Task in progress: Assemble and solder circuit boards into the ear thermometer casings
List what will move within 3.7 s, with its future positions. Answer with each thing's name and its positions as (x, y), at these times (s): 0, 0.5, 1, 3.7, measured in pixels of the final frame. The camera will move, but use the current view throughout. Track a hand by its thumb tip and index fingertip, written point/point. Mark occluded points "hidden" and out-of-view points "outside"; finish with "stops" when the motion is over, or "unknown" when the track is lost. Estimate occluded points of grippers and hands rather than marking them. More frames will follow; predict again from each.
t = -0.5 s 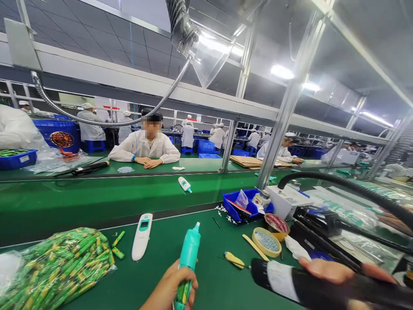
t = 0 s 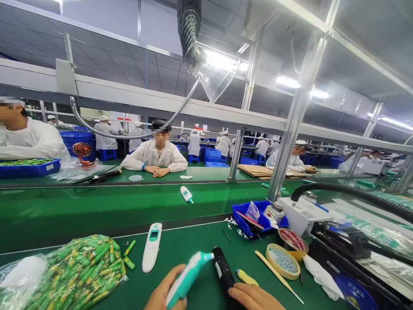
white and teal ear thermometer: (187, 278) (196, 303) (195, 247) (222, 308)
small green battery: (192, 290) (190, 273) (189, 259) hidden
left hand: (187, 296)/(188, 268) outside/(186, 270) (175, 295)/(177, 260) outside

